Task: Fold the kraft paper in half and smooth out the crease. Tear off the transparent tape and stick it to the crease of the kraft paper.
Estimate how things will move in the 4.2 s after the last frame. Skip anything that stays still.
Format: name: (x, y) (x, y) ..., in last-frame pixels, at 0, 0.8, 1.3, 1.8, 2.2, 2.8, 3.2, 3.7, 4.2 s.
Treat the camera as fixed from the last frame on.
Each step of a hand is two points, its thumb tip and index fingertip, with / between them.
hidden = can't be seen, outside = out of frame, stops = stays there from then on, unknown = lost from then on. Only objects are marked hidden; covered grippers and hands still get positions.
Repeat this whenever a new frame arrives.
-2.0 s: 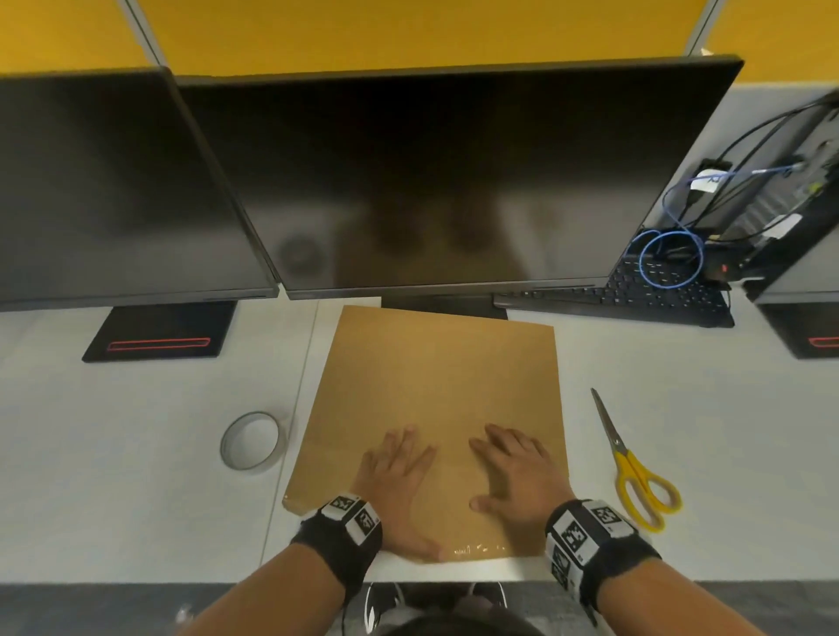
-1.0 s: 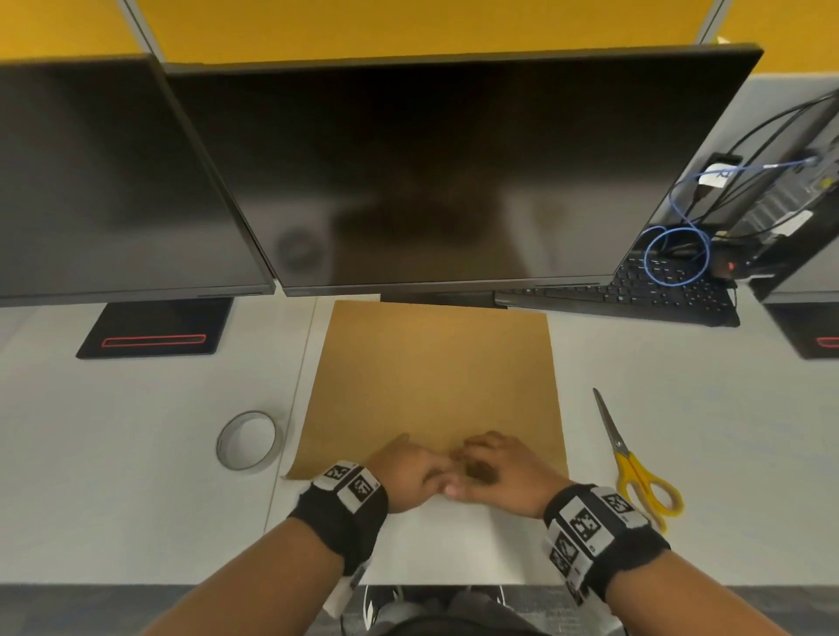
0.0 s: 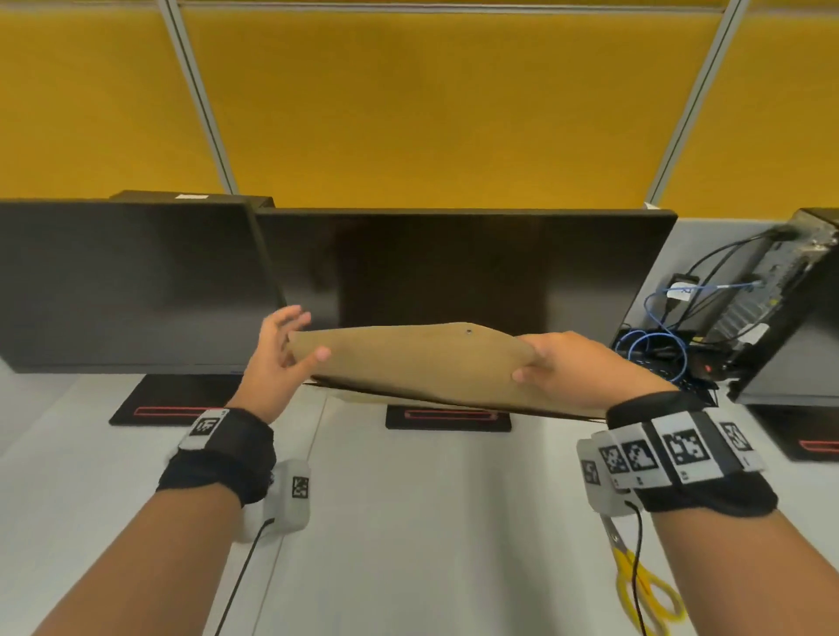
brown kraft paper envelope: (433, 367) (447, 422) (444, 483) (435, 548) stops
roll of transparent tape: (256, 513) (256, 513) (256, 513) (256, 513) (256, 513) (256, 513) (256, 513) (281, 468) (400, 454)
left hand: (341, 353)/(310, 313) (349, 338)/(332, 328) (338, 390)/(330, 385) (345, 426)/(344, 431) (389, 479)/(378, 445) (408, 504)/(397, 469) (321, 487)/(308, 457) (308, 477)/(294, 443) (418, 477)/(418, 433)
right hand: (513, 367)/(495, 352) (542, 341)/(563, 311) (550, 383)/(549, 373) (543, 470)/(526, 466) (525, 503)/(517, 489) (462, 520)/(449, 504) (434, 509)/(413, 495) (419, 501)/(405, 501) (456, 447)/(430, 486)

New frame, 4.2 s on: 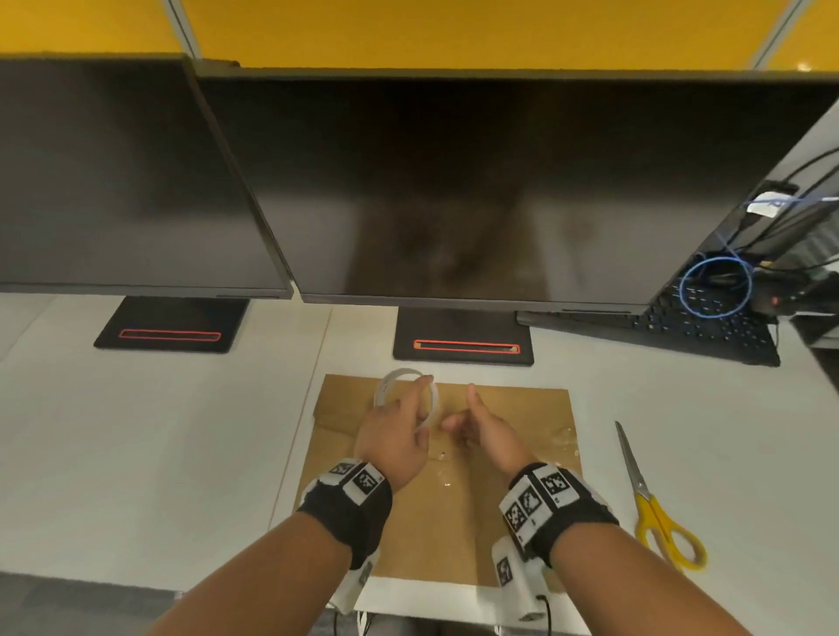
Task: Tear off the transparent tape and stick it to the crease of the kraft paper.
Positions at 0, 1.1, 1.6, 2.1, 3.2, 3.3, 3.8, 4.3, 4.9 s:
roll of transparent tape: (405, 396) (482, 399) (500, 412) (508, 415) (460, 429) (447, 429) (439, 421) hidden hidden
left hand: (426, 419)/(427, 370) (494, 402)/(483, 370) (515, 407)/(489, 412) (499, 378)/(484, 420) (484, 398)/(453, 418) (478, 405)/(444, 419) (456, 392)/(438, 414) (453, 434)/(438, 431) (452, 438)/(448, 439)
right hand: (469, 387)/(439, 427) (512, 401)/(512, 403) (545, 402)/(539, 409) (572, 397)/(567, 402) (591, 418)/(581, 421) (598, 416)/(586, 420) (586, 433)/(582, 431) (581, 438)/(576, 443) (582, 438)/(577, 442)

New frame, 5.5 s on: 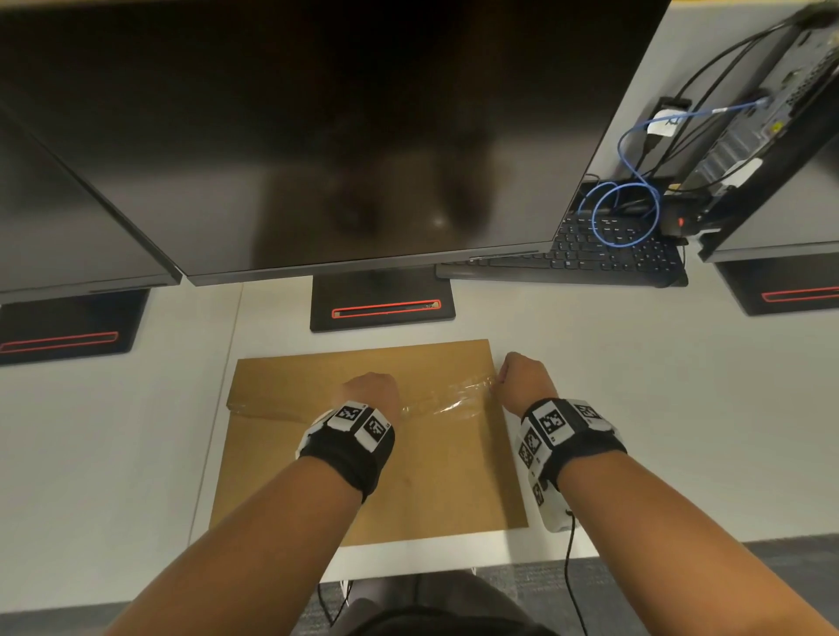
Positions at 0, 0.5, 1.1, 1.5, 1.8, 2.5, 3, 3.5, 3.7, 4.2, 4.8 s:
roll of transparent tape: hidden hidden (348, 424) (338, 423) (320, 435) (323, 437) (331, 424) (308, 421) (307, 419) (315, 417) (315, 417)
left hand: (390, 407)/(380, 405) (387, 406)/(381, 407) (380, 382)/(346, 419) (366, 393)/(336, 415) (350, 412)/(320, 425) (361, 403)/(323, 430) (365, 421)/(336, 426) (321, 445)/(308, 446) (314, 443)/(307, 445) (395, 446)/(400, 400) (402, 449)/(404, 393)
right hand: (510, 378)/(503, 378) (428, 410)/(419, 413) (399, 407)/(405, 406) (392, 410)/(402, 413) (370, 413)/(402, 413) (362, 419)/(398, 405) (367, 421)/(387, 420) (357, 416)/(389, 419) (355, 416)/(390, 417) (403, 416)/(395, 410) (463, 395)/(462, 387)

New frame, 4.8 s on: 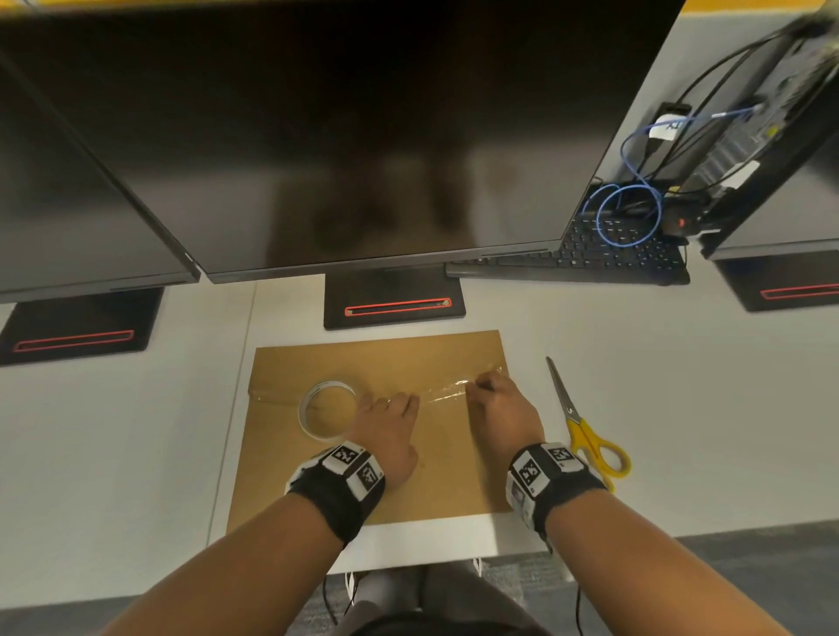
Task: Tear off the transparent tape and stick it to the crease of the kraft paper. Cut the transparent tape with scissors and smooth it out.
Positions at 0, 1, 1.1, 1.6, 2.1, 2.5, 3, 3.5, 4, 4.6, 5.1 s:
roll of transparent tape: (330, 409) (330, 409) (330, 409) (330, 409) (330, 409) (330, 409) (330, 409) (347, 403) (351, 399) stops
yellow-handled scissors: (578, 426) (578, 426) (578, 426) (562, 402) (451, 392) (412, 386) (436, 386) (452, 417) (437, 415) (427, 415) (424, 418)
left hand: (417, 441)/(417, 388) (474, 410)/(475, 371) (473, 411)/(474, 372) (473, 411)/(473, 372) (410, 329)/(425, 343) (347, 333)/(357, 331) (370, 341)/(369, 342) (360, 436)/(367, 389) (372, 424)/(368, 394) (369, 413)/(367, 387) (371, 413)/(366, 390)
right hand: (475, 389)/(473, 382) (530, 389)/(521, 365) (548, 387)/(563, 365) (554, 383)/(556, 375) (428, 374)/(419, 362) (430, 414)/(407, 379) (440, 405)/(430, 375) (473, 423)/(444, 406) (447, 419)/(428, 400) (437, 411)/(425, 403) (430, 416)/(415, 404)

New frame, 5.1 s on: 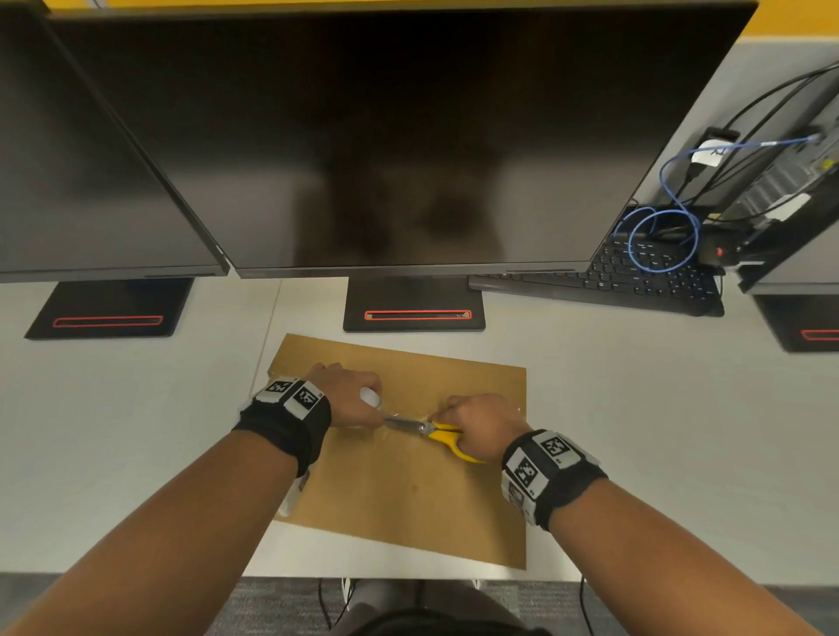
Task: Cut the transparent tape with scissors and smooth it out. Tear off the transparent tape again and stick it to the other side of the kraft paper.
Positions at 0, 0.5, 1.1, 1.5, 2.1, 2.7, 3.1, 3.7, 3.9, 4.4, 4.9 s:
brown kraft paper envelope: (401, 446) (405, 436) (411, 432) stops
roll of transparent tape: (367, 399) (369, 395) (377, 395) (375, 394) (366, 398) (355, 394) (355, 394) (355, 394) (356, 390) (382, 389) (371, 378)
yellow-handled scissors: (435, 430) (487, 390) (491, 372) (497, 367) (512, 354) stops
left hand: (383, 420)/(379, 396) (393, 389)/(384, 372) (396, 377)/(384, 366) (402, 396)/(388, 367) (398, 412)/(392, 351) (430, 455)/(415, 403) (429, 454)/(417, 401) (407, 411)/(404, 370) (386, 403)/(366, 351) (399, 409)/(390, 354) (397, 399)/(378, 342)
right hand: (441, 429)/(427, 415) (486, 405)/(488, 378) (514, 380)/(501, 371) (519, 374)/(506, 366) (429, 424)/(415, 400) (433, 433)/(449, 385) (448, 429)/(500, 371) (466, 409)/(497, 375) (449, 408)/(460, 377) (400, 393)/(392, 365) (403, 366)/(400, 368)

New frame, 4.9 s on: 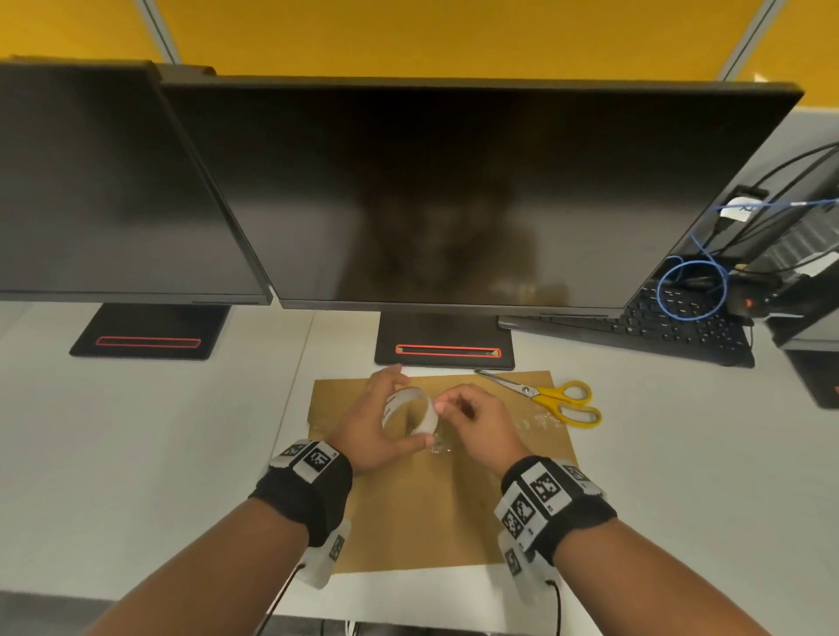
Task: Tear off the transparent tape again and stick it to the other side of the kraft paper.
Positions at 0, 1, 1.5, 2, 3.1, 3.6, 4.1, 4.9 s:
roll of transparent tape: (409, 416) (370, 397) (355, 404) hidden (316, 418) hidden hidden (280, 407)
left hand: (432, 438)/(414, 379) (396, 384)/(371, 398) (377, 383)/(352, 403) (368, 414)/(349, 411) (357, 429)/(353, 427) (372, 424)/(347, 420) (334, 412)/(299, 424) (316, 433)/(315, 440)
right hand: (438, 403)/(434, 406) (453, 403)/(449, 412) (451, 424)/(450, 437) (447, 449)/(446, 456) (445, 447)/(433, 444) (379, 436)/(392, 447) (369, 438)/(396, 442) (357, 433)/(363, 436)

